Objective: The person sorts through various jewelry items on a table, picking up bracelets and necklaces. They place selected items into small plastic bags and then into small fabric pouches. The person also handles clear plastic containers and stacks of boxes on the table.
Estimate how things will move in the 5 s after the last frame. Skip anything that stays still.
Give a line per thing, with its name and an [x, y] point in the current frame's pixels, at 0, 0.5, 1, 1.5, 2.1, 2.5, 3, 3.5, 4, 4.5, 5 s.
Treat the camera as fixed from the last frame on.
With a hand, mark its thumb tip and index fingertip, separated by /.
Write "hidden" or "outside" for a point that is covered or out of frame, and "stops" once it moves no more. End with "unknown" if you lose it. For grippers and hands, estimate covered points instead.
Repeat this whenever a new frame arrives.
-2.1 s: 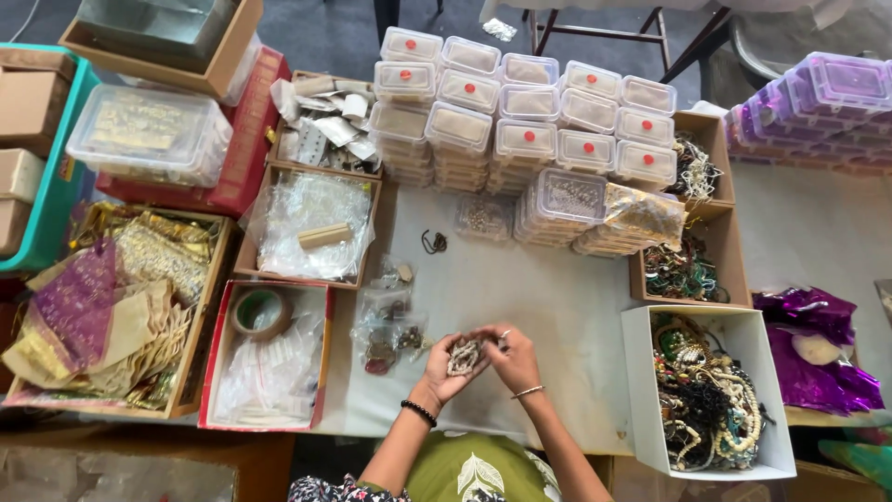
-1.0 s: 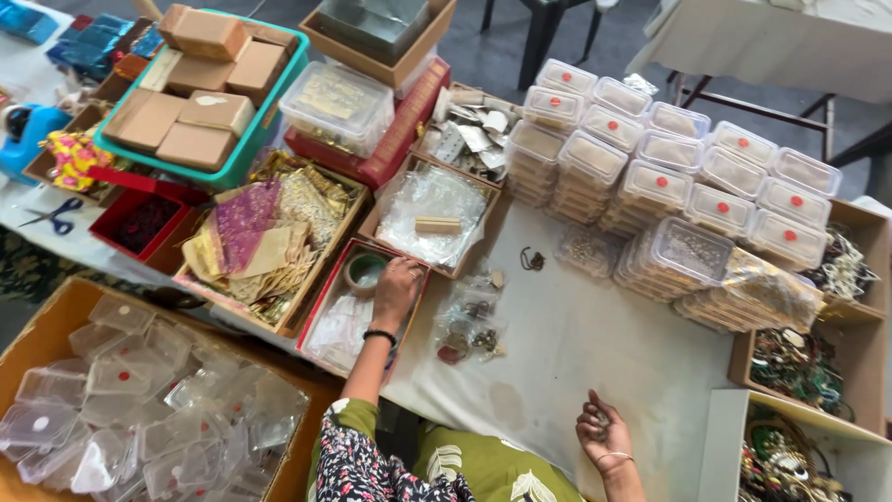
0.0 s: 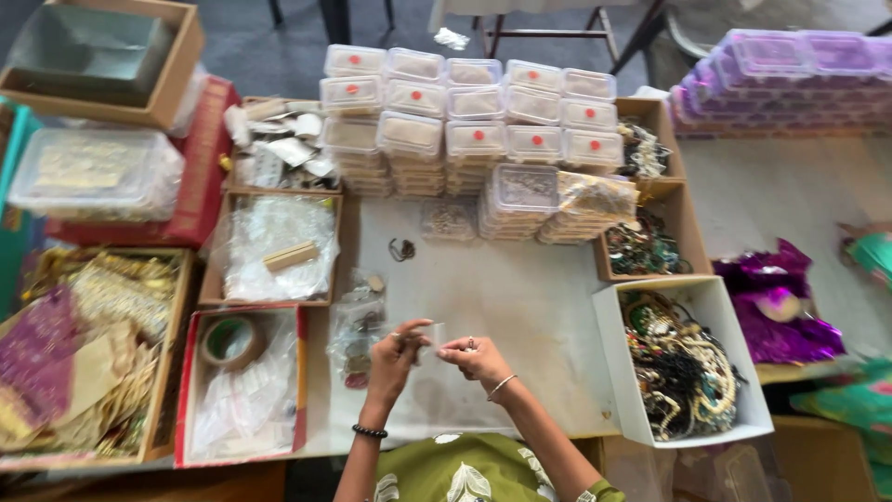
white and brown beaded bracelet: hidden hidden hidden hidden hidden hidden [463, 361] [420, 353] [437, 355] [427, 358] [390, 340]
small clear plastic bag: [429, 339] [455, 346] [454, 342] [462, 352] [466, 361] [469, 360] [463, 363] [420, 353] [437, 355] [427, 358] [390, 340]
left hand: [425, 340]/[432, 323] [448, 347]/[444, 344] [452, 350]/[450, 345] [440, 351]/[438, 340] [477, 382]/[472, 342] [485, 371]/[456, 324] [485, 367]/[451, 323] [436, 360]/[412, 321] [451, 358]/[425, 317] [444, 359]/[417, 317] [377, 328]/[379, 322]
right hand: [444, 353]/[443, 355] [452, 354]/[465, 354] [468, 351]/[475, 349] [462, 359]/[489, 367] [463, 354]/[477, 359] [485, 328]/[473, 316] [509, 324]/[489, 319] [543, 368]/[561, 344] [508, 366]/[474, 349] [519, 368]/[538, 336] [530, 371]/[553, 344]

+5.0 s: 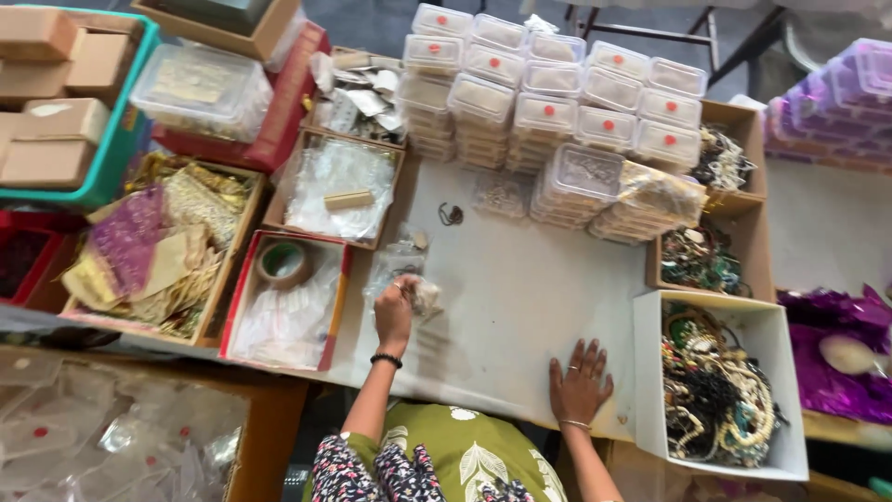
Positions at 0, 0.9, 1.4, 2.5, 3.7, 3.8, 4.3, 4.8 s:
small clear plastic bag: hidden hidden hidden [415, 304] [449, 277] [449, 274] [448, 271] [445, 278]
left hand: [415, 284]/[417, 279] [330, 279]/[334, 277] [336, 281]/[342, 269] [396, 286]/[403, 284] [436, 268]/[433, 262] [437, 272]/[438, 270] [438, 266]/[434, 260] [444, 286]/[443, 247]
right hand: [554, 361]/[584, 340] [555, 362]/[583, 341] [556, 361]/[585, 341] [430, 308]/[424, 308] [466, 277]/[467, 277] [469, 274]/[471, 276] [462, 272]/[463, 271] [446, 282]/[451, 280]

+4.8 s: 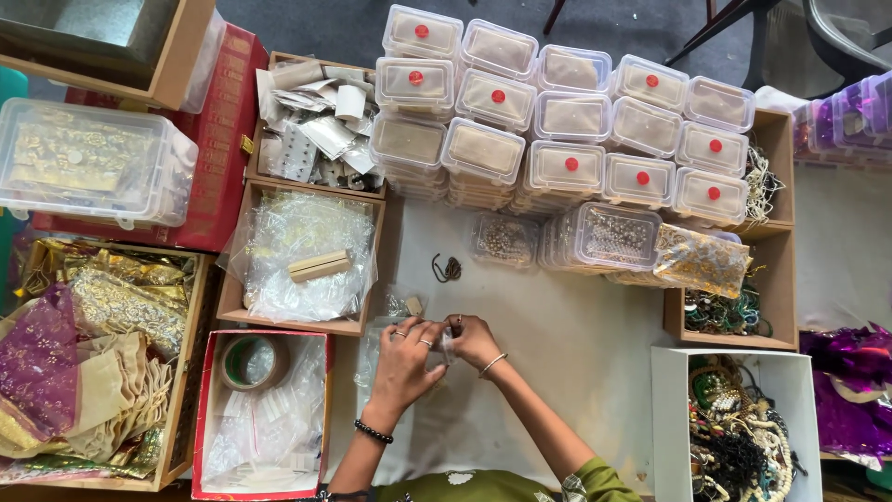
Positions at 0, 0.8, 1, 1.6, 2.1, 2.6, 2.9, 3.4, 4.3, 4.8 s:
dark cord bracelet: [446, 269] [469, 308] [479, 354] [476, 393] [484, 395] [485, 397] [480, 408] [504, 423] [526, 445] hidden
small clear plastic bag: [443, 346] [426, 347] [435, 363] [452, 396] [463, 405] [475, 405] [475, 401] [493, 413] [515, 433] hidden
left hand: [445, 368]/[442, 323] [443, 362]/[417, 323] [448, 376]/[428, 335] [466, 409]/[450, 369] [482, 419]/[462, 377] [487, 420]/[471, 384] [491, 415]/[480, 385] [498, 421]/[493, 390] [521, 435]/[521, 403] [526, 449]/[540, 430]
right hand: [443, 340]/[447, 334] [465, 316]/[460, 312] [472, 353]/[470, 344] [472, 386]/[467, 374] [476, 399]/[473, 375] [493, 388]/[491, 372] [490, 399]/[492, 385] [513, 416]/[515, 403] [542, 432]/[532, 414] [523, 420]/[527, 395]

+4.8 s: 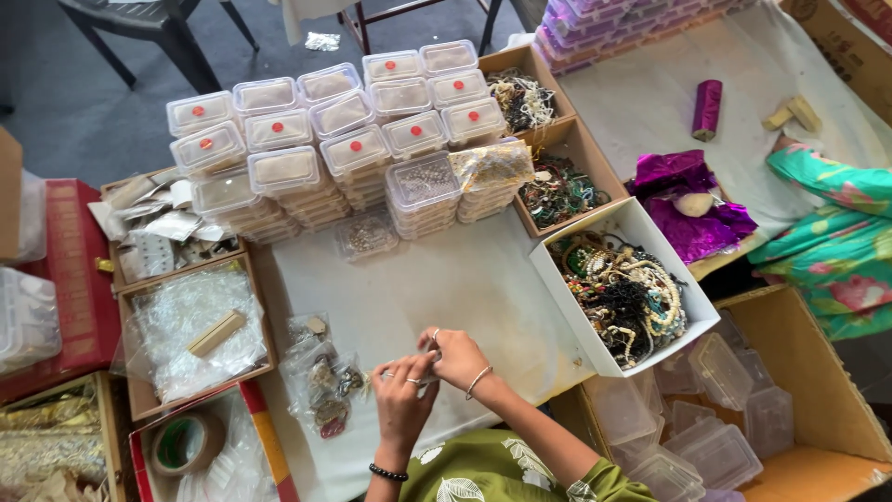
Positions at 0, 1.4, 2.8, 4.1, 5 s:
dark cord bracelet: hidden [425, 373] [416, 388] [475, 364] [445, 360]
small clear plastic bag: hidden [422, 368] [409, 387] [471, 362] [406, 348]
left hand: [434, 376]/[430, 353] [407, 369]/[402, 357] [357, 392]/[361, 387] outside [379, 357]/[376, 355]
right hand: [429, 359]/[423, 338] [427, 355]/[425, 347] [421, 368]/[419, 371] [480, 351]/[478, 359] [417, 335]/[421, 337]

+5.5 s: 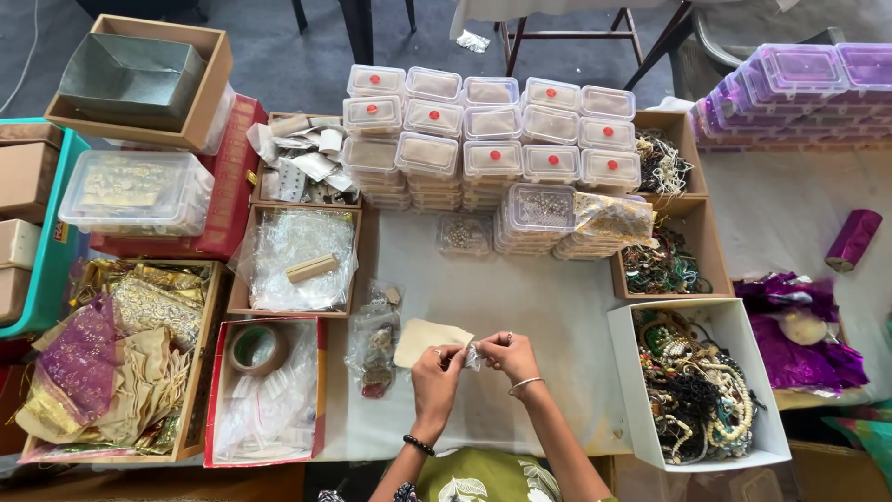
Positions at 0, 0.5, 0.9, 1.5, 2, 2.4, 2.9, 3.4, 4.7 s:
beige fabric pouch: [428, 343] [439, 340] [458, 352] [554, 312] stops
beige fabric pouch: hidden hidden hidden hidden hidden hidden [346, 328] [412, 328] [465, 356]
clear packet of pale jewelry: hidden hidden hidden hidden hidden [375, 323] [382, 347] [452, 335] hidden
left hand: [463, 351]/[461, 347] [470, 356]/[468, 351] [492, 376]/[492, 371] [258, 388]/[261, 384] [168, 346]/[152, 343] [155, 336]/[153, 342] [364, 342]/[366, 332] [434, 337]/[439, 330] [456, 355]/[456, 349]
right hand: [479, 344]/[483, 347] [480, 343]/[476, 342] [497, 352]/[495, 340] [552, 355]/[571, 336] [376, 337]/[349, 334] [399, 335]/[396, 333] [395, 340]/[398, 329] [451, 338]/[457, 331] [466, 343]/[470, 336]

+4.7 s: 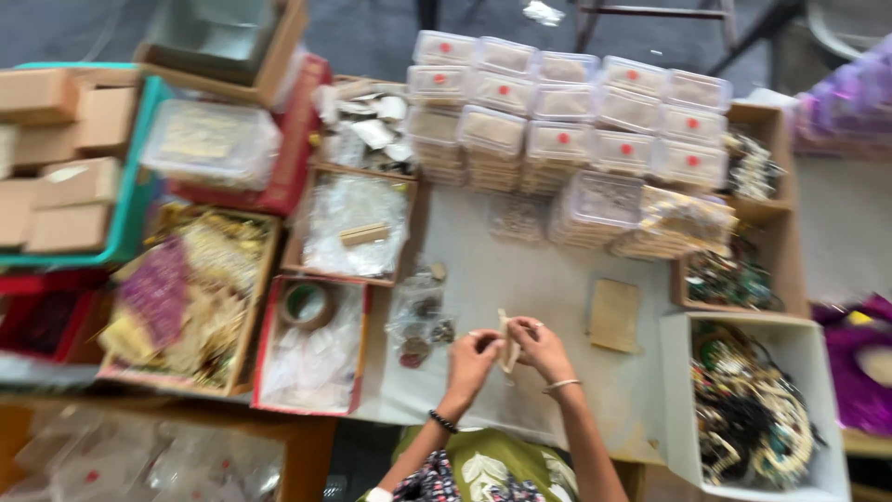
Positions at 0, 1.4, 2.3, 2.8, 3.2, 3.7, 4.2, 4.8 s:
white and brown beaded bracelet: [442, 332] [459, 318] [524, 329] [496, 338] [508, 344] hidden hidden hidden
small clear plastic bag: [442, 332] [458, 322] [530, 328] [503, 336] [516, 342] [541, 342] hidden hidden
beige fabric pouch: [507, 344] [579, 281] stops
beige fabric pouch: hidden [372, 268] [426, 283] [484, 309] [486, 313] [511, 331] [526, 326] [630, 312]
beige fabric pouch: hidden [286, 288] [338, 291] [473, 359] [490, 371] [497, 379] [516, 383] [473, 389]
left hand: [499, 343]/[499, 336] [383, 310]/[386, 302] [418, 306]/[418, 303] [494, 336]/[496, 331] [495, 337]/[498, 333] [517, 346]/[518, 341] [535, 357]/[534, 348] [470, 389]/[475, 372]
right hand: [509, 332]/[513, 324] [474, 328]/[480, 323] [540, 336]/[540, 333] [507, 339]/[506, 334] [513, 342]/[524, 341] [529, 346]/[531, 333] [544, 346]/[544, 341] [648, 315]/[641, 304]

